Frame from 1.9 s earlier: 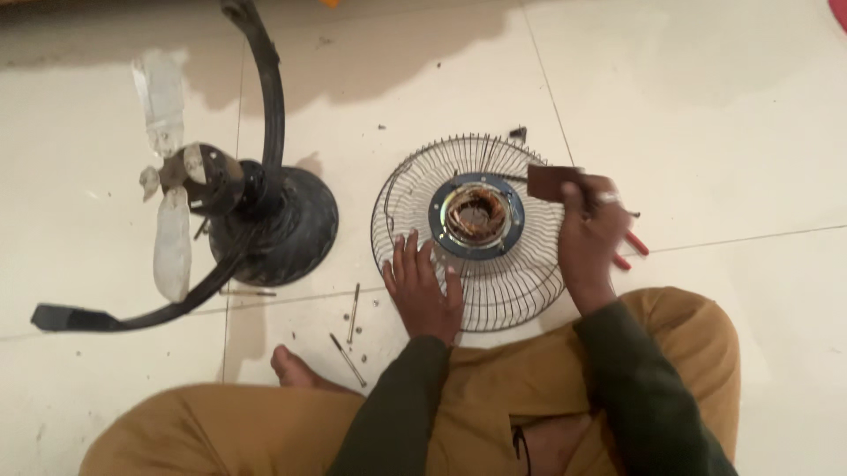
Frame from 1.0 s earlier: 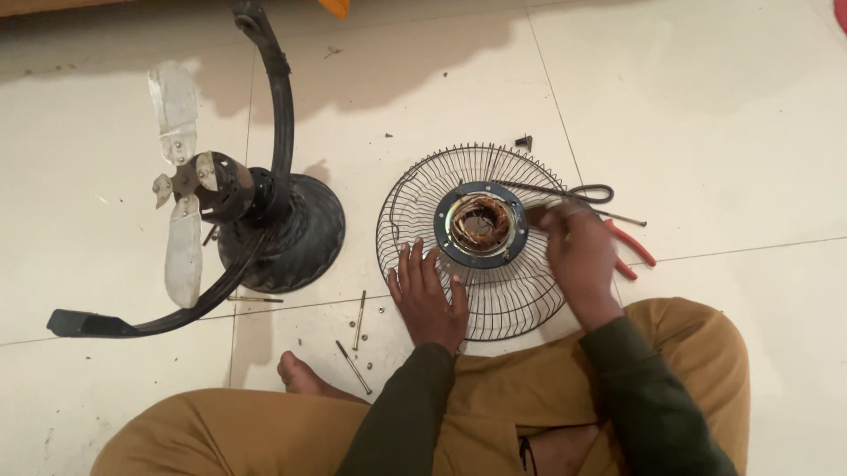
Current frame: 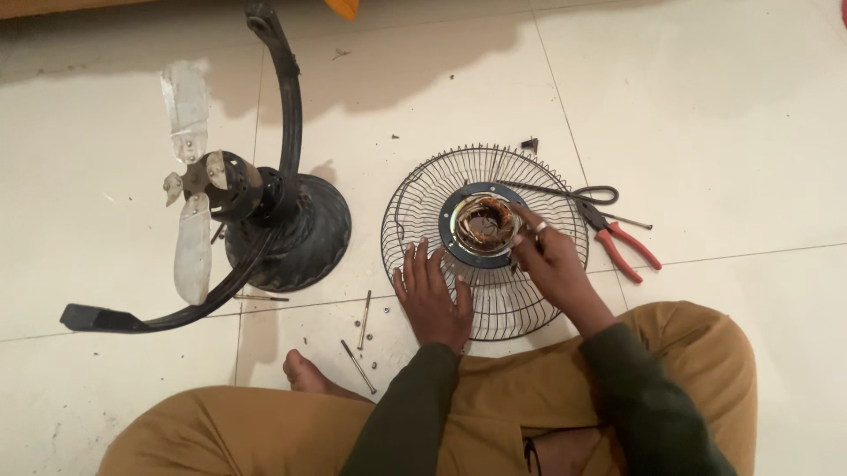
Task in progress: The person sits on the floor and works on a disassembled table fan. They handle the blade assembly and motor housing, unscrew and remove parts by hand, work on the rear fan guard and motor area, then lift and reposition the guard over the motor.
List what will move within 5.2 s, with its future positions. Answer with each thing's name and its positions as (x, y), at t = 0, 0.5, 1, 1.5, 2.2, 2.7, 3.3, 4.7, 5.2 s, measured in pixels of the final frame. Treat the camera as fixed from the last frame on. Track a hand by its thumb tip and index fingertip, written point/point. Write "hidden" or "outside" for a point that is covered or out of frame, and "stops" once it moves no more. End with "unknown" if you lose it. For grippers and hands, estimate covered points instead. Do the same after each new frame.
brown sandpaper piece: (519, 241) (526, 239) (536, 214) (542, 213) (542, 233) (536, 239) (493, 245) (495, 240) (489, 248)
left hand: (459, 280)/(440, 249) (458, 278)/(439, 248) (457, 278)/(437, 249) (459, 278)/(439, 247) (462, 278)/(441, 248) (460, 277)/(441, 248) (459, 279)/(440, 250) (477, 246)/(486, 233) (481, 269)/(473, 235)
right hand: (525, 237)/(519, 203) (530, 218)/(519, 212) (555, 216)/(549, 189) (555, 219)/(547, 180) (545, 225)/(541, 206) (544, 233)/(543, 197) (503, 272)/(491, 232) (522, 242)/(505, 214) (503, 250)/(507, 225)

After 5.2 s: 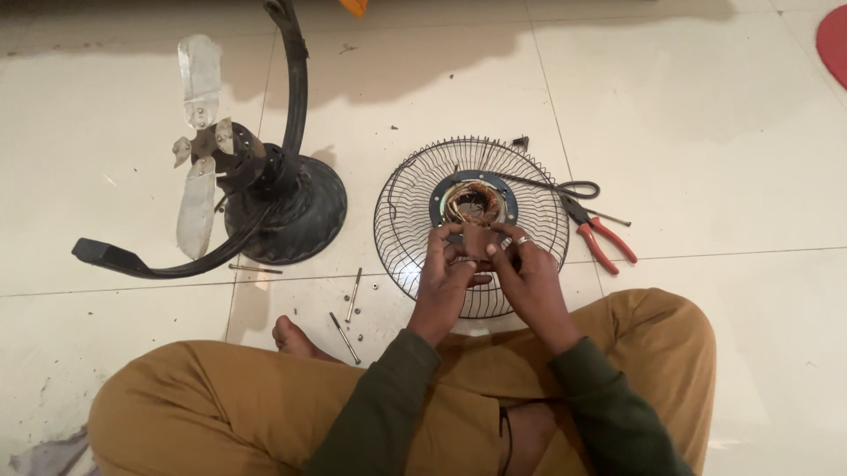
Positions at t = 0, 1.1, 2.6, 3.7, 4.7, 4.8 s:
brown sandpaper piece: (478, 242) (495, 241) (519, 235) (524, 237) (572, 252) (578, 265)
left hand: (469, 262)/(463, 229) (466, 260)/(460, 239) (483, 275)/(455, 224) (468, 310)/(456, 248) (505, 256)/(479, 196) (514, 250)/(490, 192)
right hand: (491, 244)/(496, 222) (506, 238)/(499, 226) (526, 238)/(519, 228) (528, 266)/(543, 256) (583, 240)/(585, 229) (589, 243)/(592, 243)

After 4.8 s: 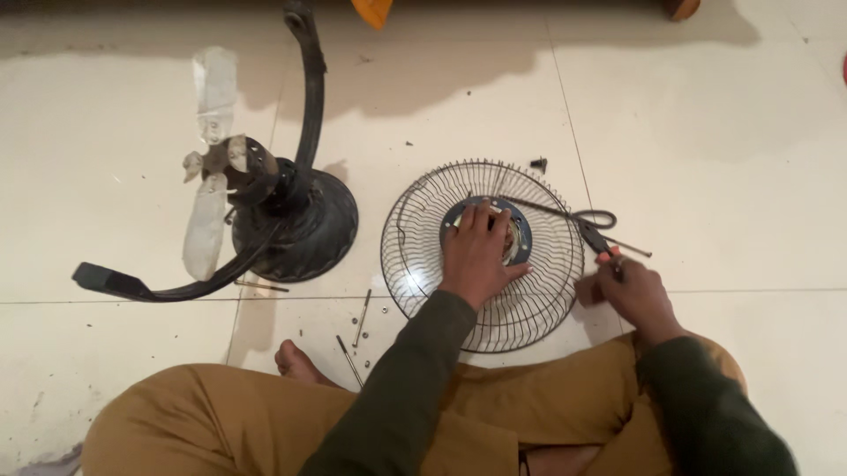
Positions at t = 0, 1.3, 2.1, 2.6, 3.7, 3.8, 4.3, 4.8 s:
wire fan guard with motor stator: (484, 242) (423, 215) (470, 218) (542, 160) (588, 169) (575, 184) (557, 199) (521, 231)
black fan stand with curved bracket: (295, 223) (295, 223) (295, 223) (288, 218) (436, 216) (459, 213) (482, 210) (439, 124)
left hand: (524, 270)/(502, 209) (385, 216)/(394, 177) (335, 230)/(348, 230) (213, 231)/(221, 227) (373, 201)/(385, 193) (398, 198)/(409, 189) (442, 195)/(456, 190) (406, 182)/(449, 191)
right hand: (600, 264)/(603, 265) (586, 233)/(606, 201) (579, 241)/(566, 230) (627, 235)/(615, 222) (673, 261)/(660, 240) (665, 269)/(650, 253) (666, 276)/(647, 267) (637, 290)/(622, 279)

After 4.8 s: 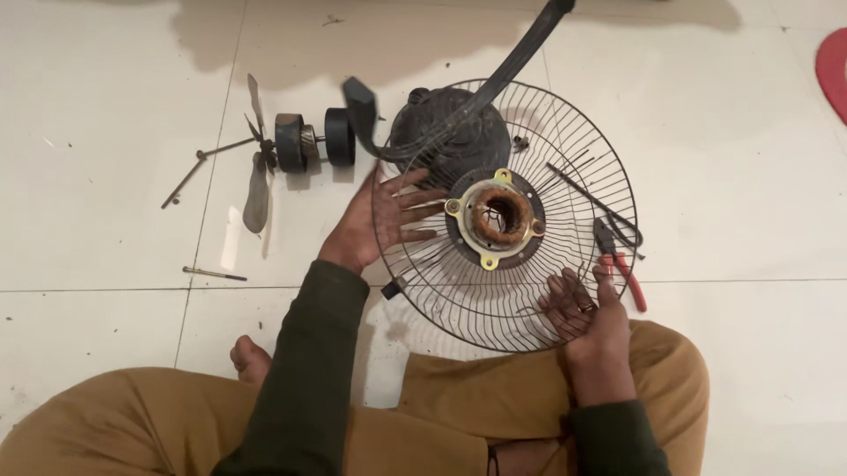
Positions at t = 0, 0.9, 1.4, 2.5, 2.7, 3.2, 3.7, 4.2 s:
wire fan guard with motor stator: (498, 218) (451, 205) (422, 191) (440, 254) stops
fan blade and rotor assembly: (278, 147) (278, 147) (235, 146) (145, 188) (101, 223) (166, 276) (304, 293) (439, 297)
black round motor cover: (339, 138) (339, 138) (293, 127) (179, 127) (84, 148) (180, 207) (384, 193) (514, 228)
left hand: (377, 162)/(424, 172) (284, 175)/(242, 158) (243, 188)/(255, 205) (181, 216)/(204, 215) (171, 233)/(192, 224) (204, 254)/(243, 248) (272, 362)/(301, 377) (336, 354)/(358, 359)
right hand: (609, 281)/(595, 268) (554, 244)/(547, 232) (521, 218)/(517, 207) (398, 341)/(404, 291) (393, 327)/(394, 280) (352, 229)/(354, 204) (419, 155)/(363, 165) (516, 216)/(477, 166)

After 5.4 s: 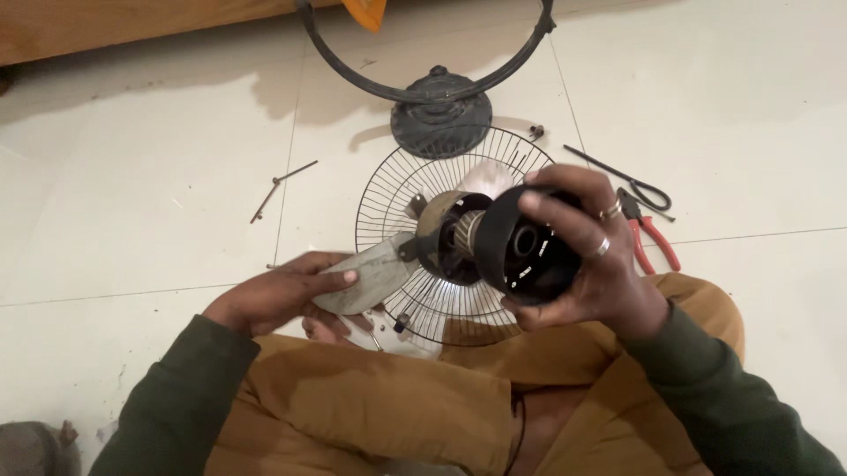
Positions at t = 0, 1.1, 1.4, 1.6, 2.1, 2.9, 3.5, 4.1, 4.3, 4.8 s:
wire fan guard with motor stator: (470, 238) (470, 238) (470, 238) (470, 238) (470, 238) (470, 238) (486, 233) (445, 239) (442, 238) (432, 237)
fan blade and rotor assembly: (434, 243) (414, 237) (399, 232) (435, 248) (465, 268) (520, 247) (542, 216) (526, 210) stops
black round motor cover: (528, 245) (618, 219) (586, 227) stops
left hand: (355, 272)/(377, 265) (400, 222)/(383, 201) (346, 218)/(378, 199) (392, 220)/(417, 203) (430, 247)/(469, 229) (464, 236)/(509, 225) (406, 228)/(401, 234) (401, 215)/(388, 220) (407, 214)/(392, 216) (407, 217)/(395, 222)
right hand: (508, 294)/(532, 199) (640, 207)/(652, 200) (626, 191)/(628, 174) (505, 268)/(515, 214) (422, 311)/(466, 219) (480, 281)/(540, 185) (511, 227)/(558, 169) (502, 228)/(547, 165) (510, 208)/(543, 161) (514, 207)/(525, 172)

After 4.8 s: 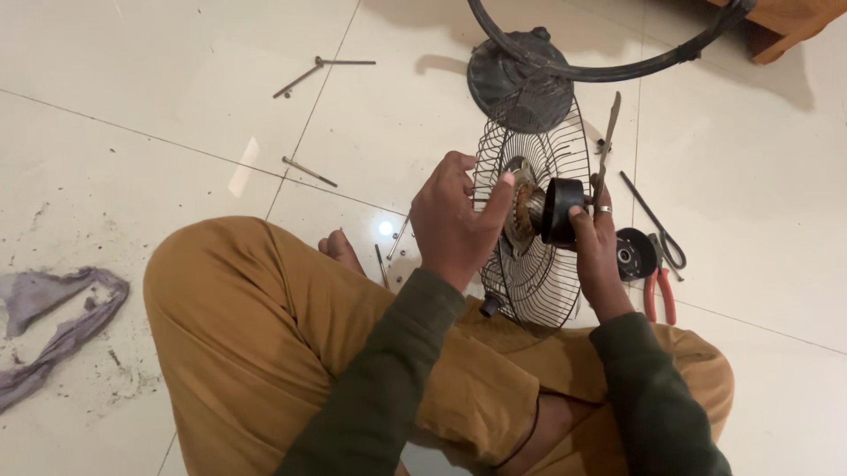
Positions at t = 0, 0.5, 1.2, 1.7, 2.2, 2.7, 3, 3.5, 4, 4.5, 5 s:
wire fan guard with motor stator: (525, 208) (510, 217) (530, 210) (530, 212) (520, 219) (512, 221) (513, 221) (515, 221) (520, 219) stops
fan blade and rotor assembly: (576, 213) (537, 215) (547, 215) (548, 218) (536, 224) (527, 225) (528, 226) (534, 225) (541, 223) (553, 220) (552, 222)
left hand: (503, 174)/(475, 172) (435, 175)/(431, 172) (478, 180)/(497, 169) (454, 169)/(499, 167) (449, 171)/(481, 163) (436, 174)/(471, 169) (437, 174)/(473, 168) (447, 174)/(477, 168) (461, 180)/(490, 173) (470, 182)/(496, 174) (469, 182)/(496, 174)
right hand: (578, 207)/(590, 177) (532, 225)/(555, 167) (552, 196)/(586, 187) (559, 207)/(594, 184) (554, 236)/(586, 220) (533, 279)/(568, 213) (513, 252)/(576, 194) (517, 253)/(592, 195) (532, 257)/(591, 187) (543, 243)/(609, 200) (541, 246)/(609, 199)

